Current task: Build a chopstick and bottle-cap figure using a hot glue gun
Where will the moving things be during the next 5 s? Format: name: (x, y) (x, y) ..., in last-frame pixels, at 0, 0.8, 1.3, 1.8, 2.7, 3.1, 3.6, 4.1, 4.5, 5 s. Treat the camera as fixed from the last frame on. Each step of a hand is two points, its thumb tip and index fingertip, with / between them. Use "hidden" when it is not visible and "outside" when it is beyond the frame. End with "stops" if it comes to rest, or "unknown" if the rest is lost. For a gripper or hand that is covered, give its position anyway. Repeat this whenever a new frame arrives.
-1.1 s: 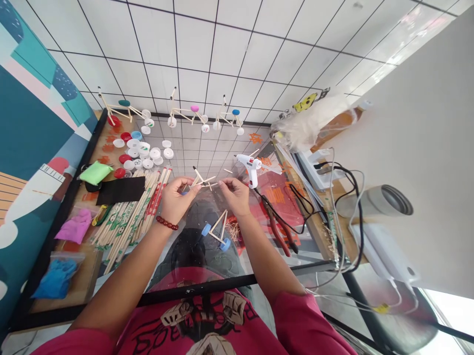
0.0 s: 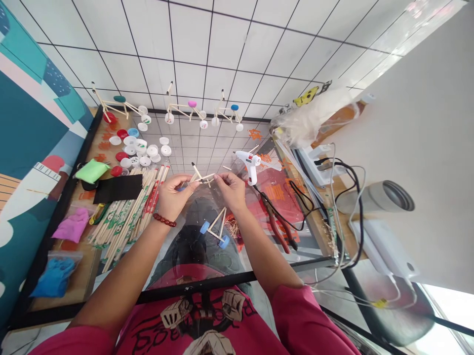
right hand: (215, 176)/(215, 179) (213, 179)/(213, 178) (213, 179)/(213, 178) (213, 179)/(213, 178) (214, 178)/(212, 177) (214, 179)/(211, 178) (213, 179)/(211, 177) (216, 179)/(213, 175) (214, 179)/(212, 176) (214, 193)/(212, 164)

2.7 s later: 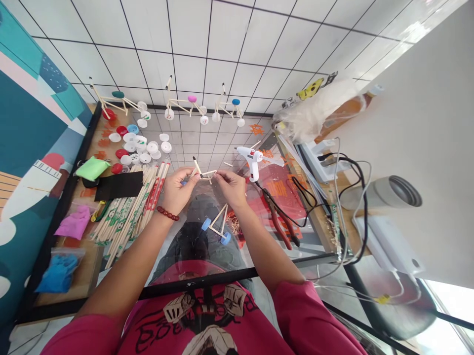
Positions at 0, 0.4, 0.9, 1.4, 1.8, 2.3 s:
right hand: (215, 175)/(212, 174) (214, 175)/(212, 174) (214, 176)/(212, 174) (217, 176)/(214, 172) (215, 176)/(213, 173) (215, 190)/(213, 160)

